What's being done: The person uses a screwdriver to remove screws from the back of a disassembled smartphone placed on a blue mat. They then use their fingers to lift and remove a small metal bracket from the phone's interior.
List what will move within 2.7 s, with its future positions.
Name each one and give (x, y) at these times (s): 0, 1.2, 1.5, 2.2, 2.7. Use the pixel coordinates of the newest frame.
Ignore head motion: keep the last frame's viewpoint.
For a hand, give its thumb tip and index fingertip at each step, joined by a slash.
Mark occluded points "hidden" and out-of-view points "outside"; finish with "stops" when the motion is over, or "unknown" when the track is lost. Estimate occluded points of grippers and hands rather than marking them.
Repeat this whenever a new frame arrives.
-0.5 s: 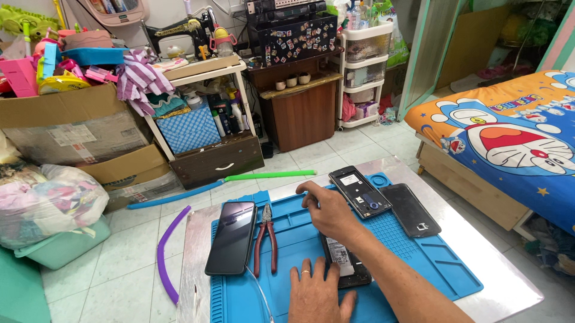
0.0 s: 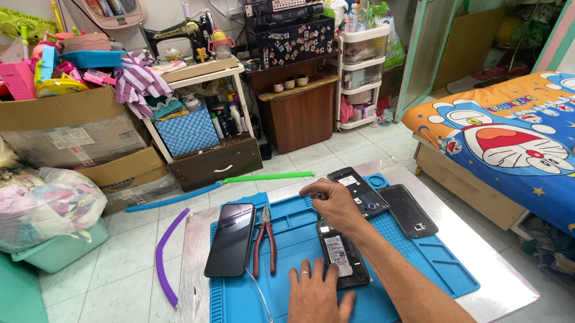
right hand: (316, 203)/(300, 195) (310, 202)/(304, 204) (311, 203)/(305, 205) (309, 202)/(302, 175) (317, 205)/(321, 206)

